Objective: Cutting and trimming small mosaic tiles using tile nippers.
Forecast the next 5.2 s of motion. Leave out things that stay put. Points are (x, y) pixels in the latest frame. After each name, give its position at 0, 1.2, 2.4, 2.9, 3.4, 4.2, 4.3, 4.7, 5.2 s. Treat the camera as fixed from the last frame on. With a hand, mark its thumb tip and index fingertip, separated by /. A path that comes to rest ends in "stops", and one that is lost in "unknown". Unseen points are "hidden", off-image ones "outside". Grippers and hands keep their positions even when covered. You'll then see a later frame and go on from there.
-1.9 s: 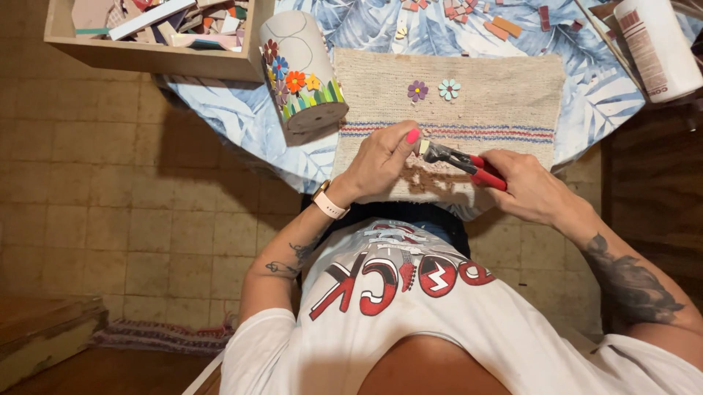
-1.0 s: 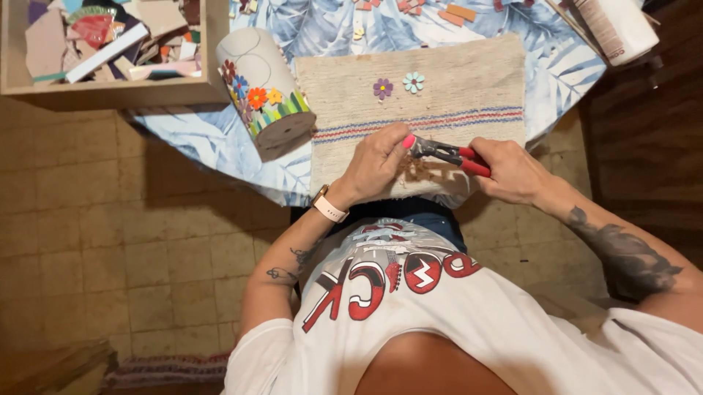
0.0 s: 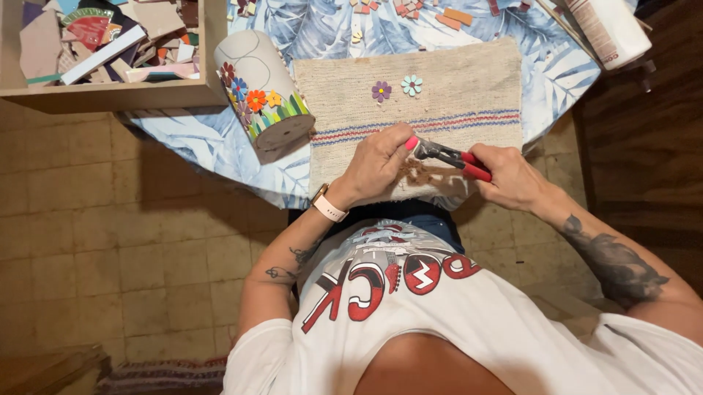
small pale yellow petal tile: (416, 146) (412, 150) (400, 144) (407, 147) (404, 149) stops
left hand: (412, 141)/(412, 152) (408, 146)/(413, 147) (392, 143)/(396, 147) (398, 144)/(408, 145) (396, 144)/(411, 145) (394, 145)/(410, 144) (395, 148)/(411, 145) stops
right hand: (481, 181)/(470, 163) (477, 177)/(464, 151) (461, 186)/(447, 161) (464, 184)/(451, 159) stops

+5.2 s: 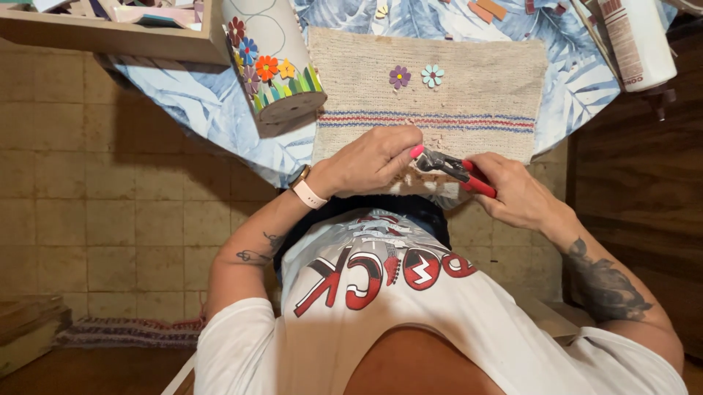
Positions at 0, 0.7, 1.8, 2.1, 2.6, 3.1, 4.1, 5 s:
small pale yellow petal tile: (421, 155) (434, 147) (431, 148) (432, 154) (431, 146) (431, 149) (435, 144) (436, 152)
left hand: (415, 146)/(426, 150) (430, 141)/(429, 153) (427, 138)/(440, 143) (432, 145)/(437, 150) (428, 140)/(429, 147) (426, 143)/(426, 152) (429, 140)/(432, 147) (434, 148)/(428, 157)

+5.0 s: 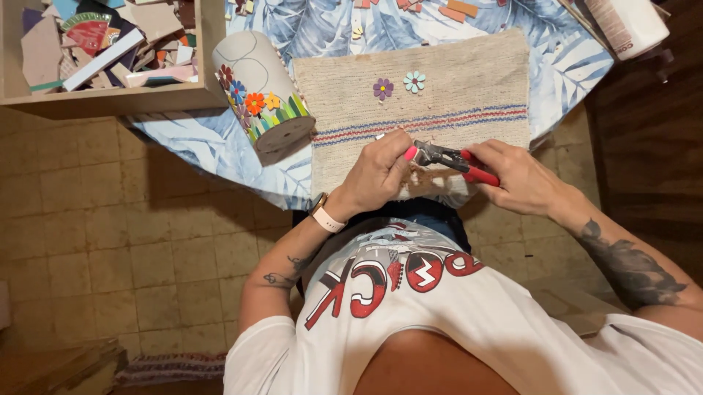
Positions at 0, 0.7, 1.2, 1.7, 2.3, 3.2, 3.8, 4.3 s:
red-handled tile nippers: (456, 161) (453, 158) (452, 159) (453, 162) (452, 161) (509, 91) (454, 62) (454, 62)
small pale yellow petal tile: (416, 154) (413, 151) (415, 152) (415, 154) (417, 151) (399, 132) (367, 113) (358, 20)
left hand: (412, 150)/(410, 160) (408, 148)/(407, 157) (412, 150)/(409, 160) (412, 152)/(410, 162) (415, 150)/(412, 161) (394, 133)/(391, 148) (369, 113)/(376, 125) (354, 98)/(365, 111)
right hand: (479, 184)/(465, 153) (477, 183)/(463, 151) (476, 183)/(464, 160) (480, 187)/(469, 172) (470, 185)/(460, 156) (495, 116)/(533, 92) (373, 119)/(365, 109) (365, 16)/(363, 14)

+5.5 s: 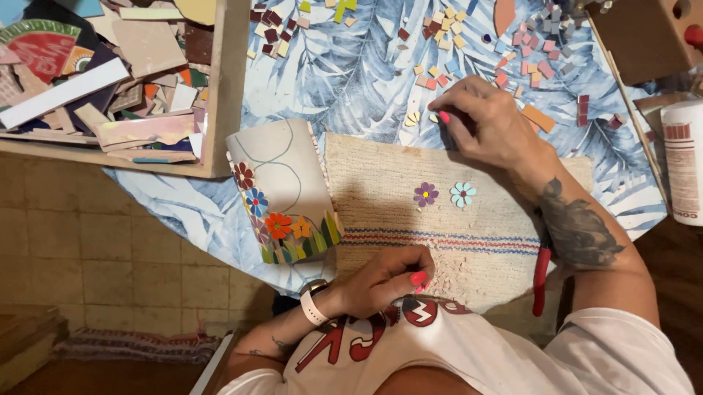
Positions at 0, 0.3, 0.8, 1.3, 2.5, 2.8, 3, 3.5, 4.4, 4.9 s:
small pale yellow petal tile: (434, 117) (433, 116) (426, 113) (422, 113) hidden hidden hidden hidden hidden (428, 174)
small cream tile piece: hidden hidden hidden hidden hidden hidden hidden (256, 25) (356, 144) (443, 385)
left hand: (424, 275)/(424, 285) (423, 274)/(424, 285) (423, 274)/(424, 285) (424, 273)/(418, 284) (413, 320)/(415, 316) (410, 329)/(416, 323) (404, 334)/(411, 329) (397, 332)/(406, 326) (429, 347)/(424, 346) outside/(452, 383)
right hand: (445, 117)/(437, 108) (443, 122)/(438, 113) (433, 120)/(435, 106) (430, 122)/(431, 106) (298, 79)/(303, 57) (271, 57)/(265, 45) (277, 46)/(263, 41) (265, 28)/(263, 25) (357, 143)/(339, 140) (445, 378)/(462, 363)

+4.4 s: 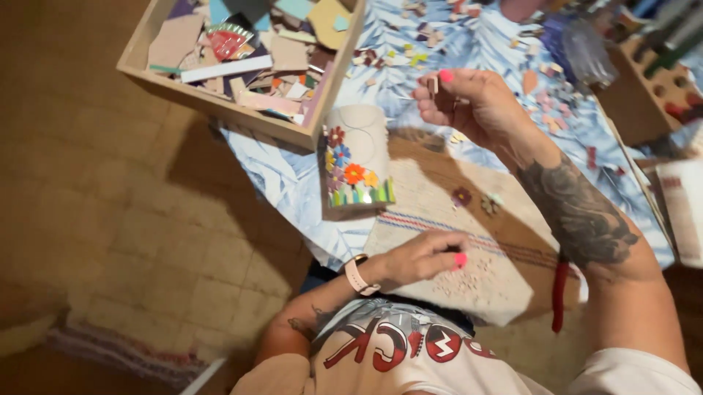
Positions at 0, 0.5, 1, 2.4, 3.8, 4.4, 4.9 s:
red-handled tile nippers: (560, 287) (560, 287) (560, 287) (572, 261) (546, 273) (538, 279) (541, 265)
small cream tile piece: (435, 83) (471, 310) (462, 311) (460, 271) (497, 270) (480, 271) (484, 294)
left hand: (465, 258)/(459, 266) (465, 326)/(481, 303) (466, 322)/(475, 312) (463, 275)/(459, 276) (486, 266)/(484, 261) (473, 261)/(470, 267) (487, 302)/(484, 310)
right hand: (438, 78)/(421, 84) (473, 310)/(489, 295) (557, 276)/(578, 299) (571, 286)/(585, 265) (487, 278)/(514, 273) (484, 283)/(506, 272) (488, 290)/(499, 272)

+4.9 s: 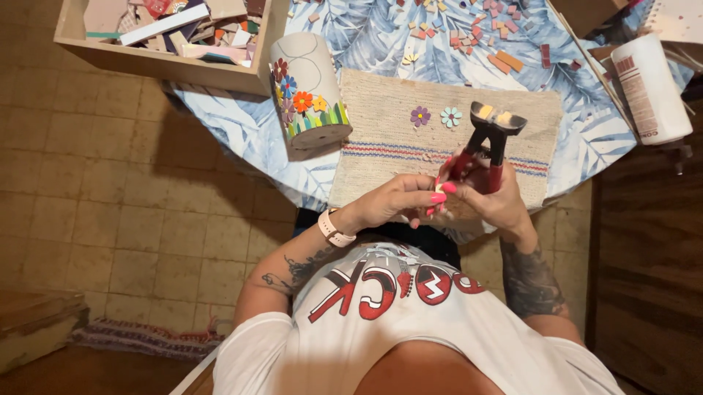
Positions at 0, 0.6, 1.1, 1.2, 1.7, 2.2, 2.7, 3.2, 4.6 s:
red-handled tile nippers: (487, 148) (493, 174) (478, 180) (478, 181) (481, 185) (486, 187) (481, 189) (481, 192) (467, 199)
small cream tile piece: (439, 189) (439, 147) (448, 157) (449, 159) (450, 165) (456, 165) (452, 170) (450, 173) (443, 174)
left hand: (441, 193)/(442, 204) (437, 149)/(424, 169) (445, 154)/(436, 167) (445, 155)/(437, 168) (446, 161)/(440, 171) (453, 163)/(445, 174) (447, 169)/(443, 175) (445, 170)/(444, 177) (434, 169)/(451, 168)
right hand: (444, 185)/(451, 166) (505, 196)/(504, 181) (495, 210)/(492, 181) (496, 210)/(492, 181) (505, 213)/(497, 187) (509, 217)/(501, 189) (504, 220)/(494, 188) (503, 222)/(493, 189) (473, 221)/(474, 194)

